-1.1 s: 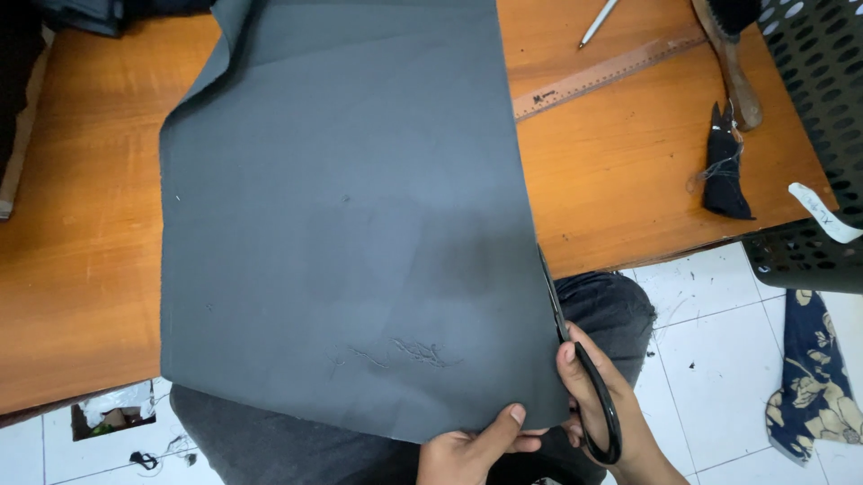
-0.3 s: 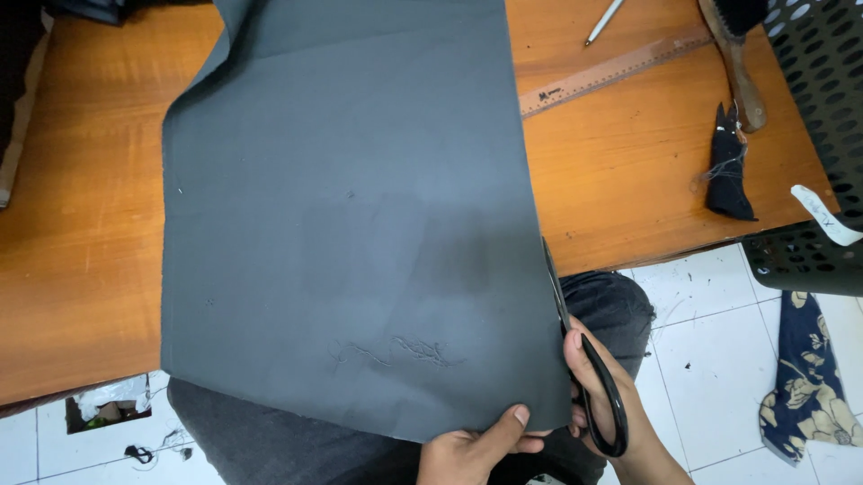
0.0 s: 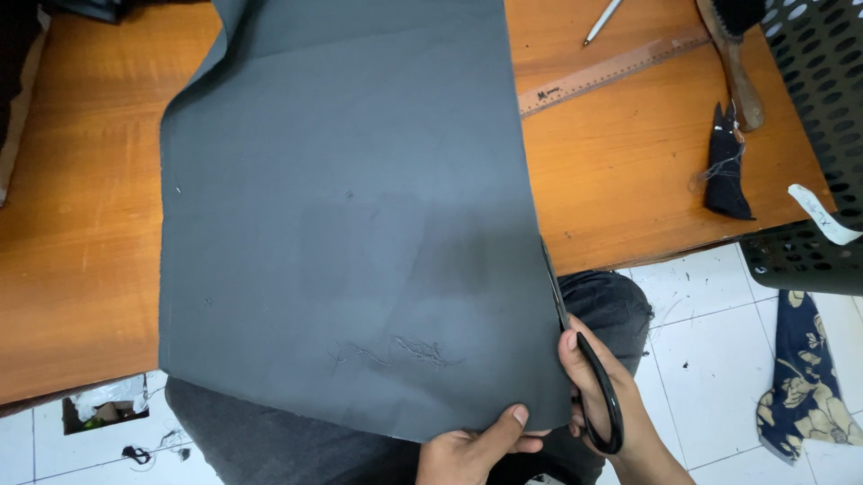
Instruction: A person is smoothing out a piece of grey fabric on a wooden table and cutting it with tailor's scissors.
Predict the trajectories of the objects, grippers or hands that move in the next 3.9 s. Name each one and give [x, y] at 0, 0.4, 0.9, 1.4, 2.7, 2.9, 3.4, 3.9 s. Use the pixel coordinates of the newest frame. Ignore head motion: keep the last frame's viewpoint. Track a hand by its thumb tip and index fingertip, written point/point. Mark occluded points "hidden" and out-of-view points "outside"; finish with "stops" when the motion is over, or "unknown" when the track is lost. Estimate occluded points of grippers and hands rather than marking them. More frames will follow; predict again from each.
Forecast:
left hand: [529, 401]/[523, 389] [526, 397]/[521, 388] [528, 405]/[525, 395] [530, 405]/[529, 397] [533, 415]/[531, 410] [531, 410]/[532, 405] [532, 412]/[534, 410] [534, 415]/[537, 414]
right hand: [573, 330]/[541, 304] [574, 333]/[543, 310] [575, 331]/[541, 308] [578, 330]/[542, 307] [580, 325]/[543, 305] [580, 329]/[540, 308] [573, 321]/[537, 304] [575, 312]/[532, 294]

